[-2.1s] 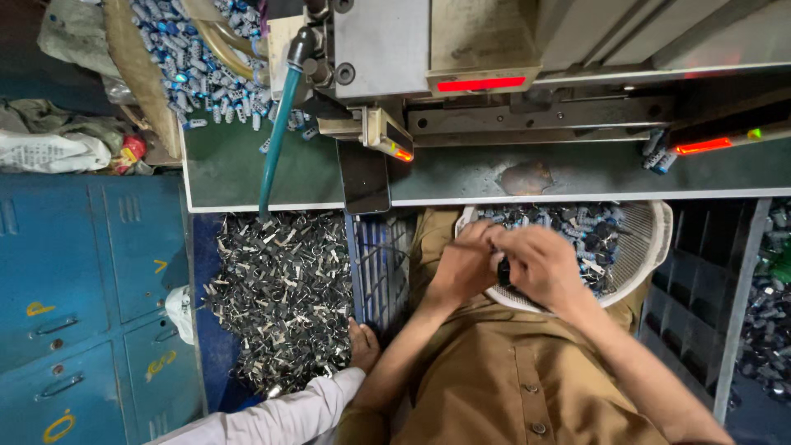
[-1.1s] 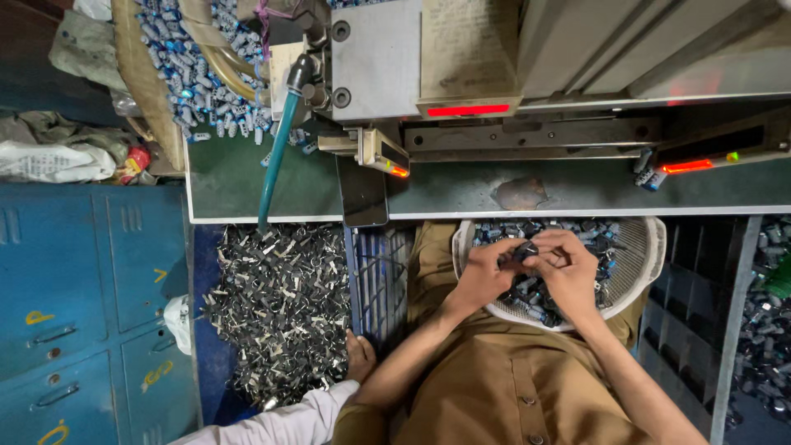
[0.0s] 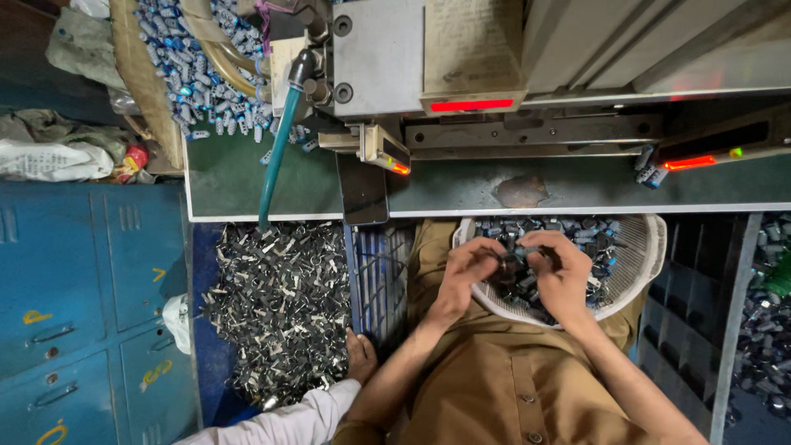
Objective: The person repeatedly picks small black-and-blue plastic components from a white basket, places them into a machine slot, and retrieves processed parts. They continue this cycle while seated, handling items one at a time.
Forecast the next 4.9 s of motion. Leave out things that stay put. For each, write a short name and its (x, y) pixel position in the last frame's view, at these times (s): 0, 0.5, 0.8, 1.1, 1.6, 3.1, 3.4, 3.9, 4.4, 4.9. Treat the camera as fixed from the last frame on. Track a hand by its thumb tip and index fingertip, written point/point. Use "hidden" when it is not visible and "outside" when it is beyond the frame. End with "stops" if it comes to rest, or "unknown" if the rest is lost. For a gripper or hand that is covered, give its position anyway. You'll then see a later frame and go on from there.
small blue-grey plastic component: (522, 252) (509, 250) (554, 187) hidden hidden hidden hidden hidden hidden hidden
small blue-grey plastic component: hidden hidden hidden hidden hidden (517, 254) (538, 234) hidden hidden hidden
left hand: (497, 262)/(502, 252) (490, 265)/(493, 257) (423, 277)/(425, 266) (429, 279)/(468, 279) (476, 259)/(476, 257) (497, 264)/(505, 257) (485, 264)/(490, 257) (479, 254)/(489, 268) (479, 253)/(484, 265) (485, 253)/(489, 266)
right hand: (530, 256)/(528, 243) (511, 250)/(521, 240) (557, 187)/(581, 181) (538, 96)/(525, 99) (733, 178)/(734, 157) (516, 259)/(526, 251) (534, 238)/(555, 228) (536, 99)/(529, 100) (696, 199)/(724, 176) (747, 166)/(777, 148)

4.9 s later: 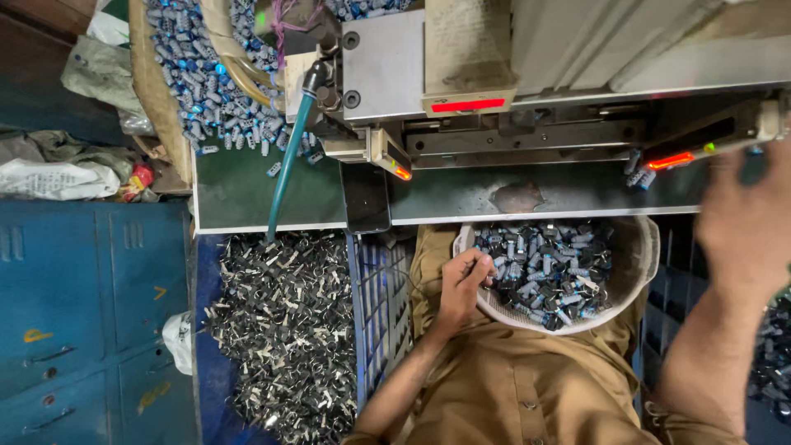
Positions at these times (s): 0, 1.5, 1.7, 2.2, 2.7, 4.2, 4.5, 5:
left hand: (487, 260)/(491, 272) (455, 306)/(467, 294) (505, 297)/(508, 286) (497, 280)/(494, 267) (508, 260)/(510, 239) (504, 268)/(505, 262) (493, 277)/(496, 268) (491, 266)/(503, 276)
right hand: (723, 165)/(748, 149) (530, 224)/(553, 215) (539, 143)/(549, 141) (531, 204)/(523, 205) (538, 258)/(540, 251) (520, 260)/(531, 253) (526, 253)/(538, 245) (538, 129)/(542, 126)

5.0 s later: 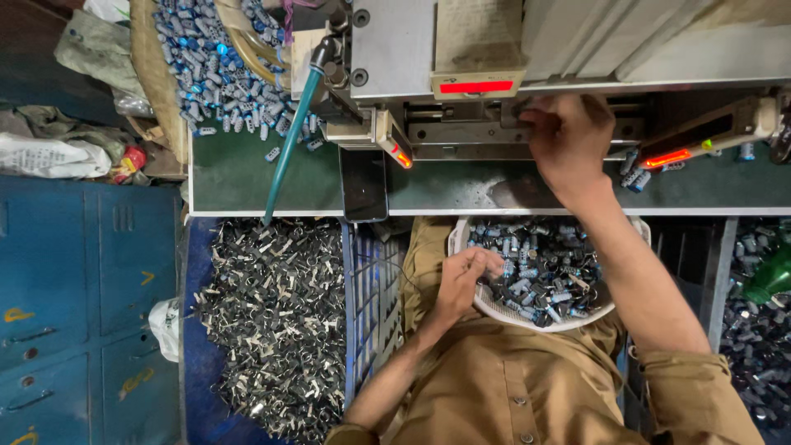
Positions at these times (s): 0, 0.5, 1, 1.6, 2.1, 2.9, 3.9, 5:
left hand: (483, 254)/(495, 264) (480, 254)/(485, 262) (478, 256)/(483, 264) (489, 263)/(481, 264) (488, 264)/(487, 255) (497, 268)/(496, 264) (543, 216)/(539, 210) (497, 263)/(497, 256)
right hand: (535, 113)/(539, 109) (612, 190)/(639, 175) (701, 158)/(777, 125) (501, 261)/(495, 250) (504, 253)/(520, 239) (526, 110)/(521, 108) (711, 214)/(708, 207) (523, 246)/(536, 241)

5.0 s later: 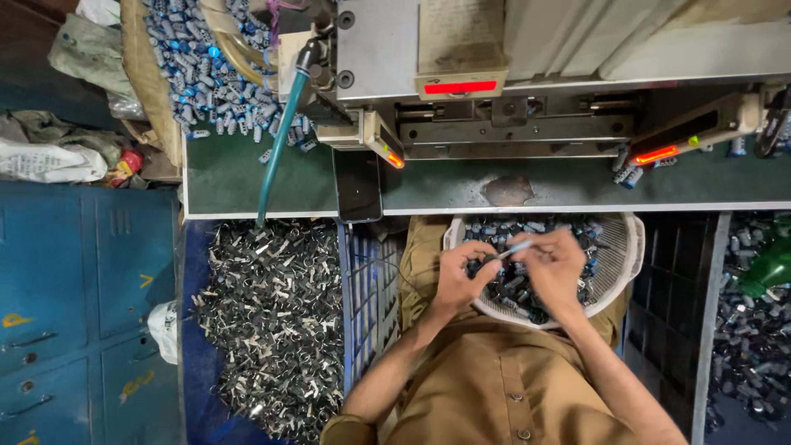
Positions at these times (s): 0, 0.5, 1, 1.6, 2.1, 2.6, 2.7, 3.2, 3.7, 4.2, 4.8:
small blue-grey plastic component: (519, 247) (513, 111) hidden hidden hidden hidden hidden hidden hidden hidden hidden
small blue-grey plastic component: hidden hidden hidden (509, 255) (531, 235) (543, 202) (544, 191) hidden hidden hidden hidden
left hand: (496, 263)/(496, 256) (491, 258)/(501, 269) (489, 251)/(493, 257) (495, 261)/(495, 255) (434, 267)/(436, 277) (490, 279)/(490, 269) (492, 277)/(492, 267) (493, 275)/(497, 254) (482, 265)/(488, 252) (492, 265)/(494, 251) (499, 267)/(497, 261)
right hand: (522, 246)/(535, 241) (531, 119)/(533, 112) (513, 209)/(504, 201) (509, 262)/(521, 247) (529, 238)/(546, 230) (535, 212)/(558, 190) (540, 201)/(563, 183) (523, 114)/(513, 108) (733, 157)/outside (756, 178)/(740, 170) (513, 259)/(520, 249)

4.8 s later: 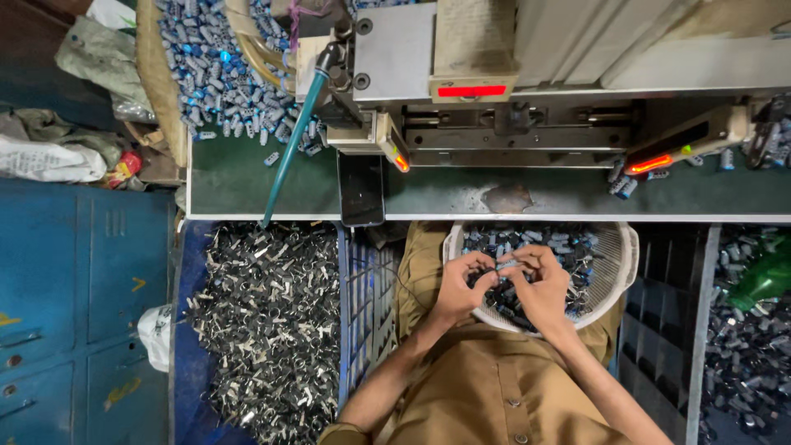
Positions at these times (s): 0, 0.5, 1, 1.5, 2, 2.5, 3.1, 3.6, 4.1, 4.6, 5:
small blue-grey plastic component: (504, 266) (537, 216) hidden hidden hidden hidden hidden hidden hidden hidden hidden
small blue-grey plastic component: hidden hidden hidden hidden hidden (497, 268) (499, 276) (524, 252) hidden hidden hidden
left hand: (498, 276)/(496, 270) (480, 270)/(482, 263) (484, 266)/(490, 278) (486, 269)/(487, 276) (496, 268)/(498, 274) (490, 271)/(489, 264) (477, 284)/(483, 275) (339, 281)/(373, 299) (472, 274)/(471, 275) (479, 270)/(475, 261) (485, 261)/(489, 254)
right hand: (511, 269)/(518, 259) (539, 219)/(556, 212) (522, 126)/(516, 124) (724, 168)/(778, 143) (650, 218)/(659, 209) (503, 273)/(504, 263) (496, 278)/(509, 274) (525, 256)/(528, 245) (517, 261)/(514, 247) (499, 247)/(503, 232) (507, 258)/(509, 250)

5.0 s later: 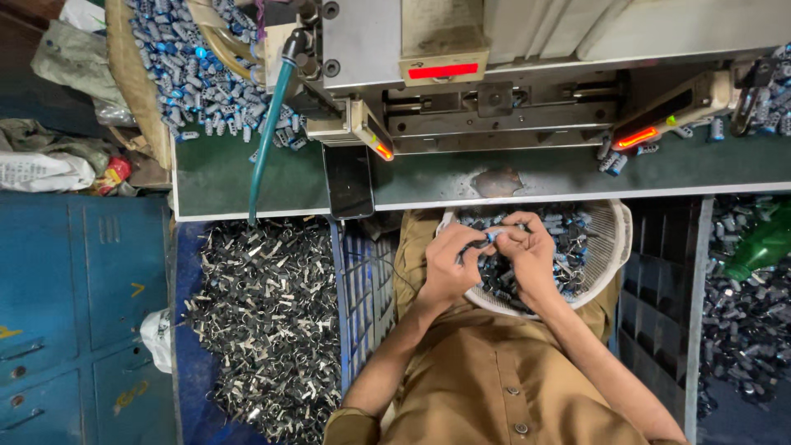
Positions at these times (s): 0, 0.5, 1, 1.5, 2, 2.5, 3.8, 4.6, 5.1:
small blue-grey plastic component: (493, 235) (477, 237) (526, 210) (504, 97) hidden hidden hidden hidden hidden
left hand: (476, 243)/(479, 236) (459, 262)/(468, 242) (458, 260)/(467, 247) (476, 259)/(488, 266) (466, 251)/(477, 257) (478, 251)/(483, 255) (341, 273)/(385, 284) (470, 258)/(473, 257) (499, 229)/(494, 225)
right hand: (500, 238)/(501, 231) (479, 243)/(490, 232) (522, 229)/(533, 204) (518, 107)/(514, 99) (598, 165)/(627, 147) (686, 128)/(734, 95) (511, 205)/(532, 195) (708, 137)/(716, 128) (751, 173)/(738, 171)

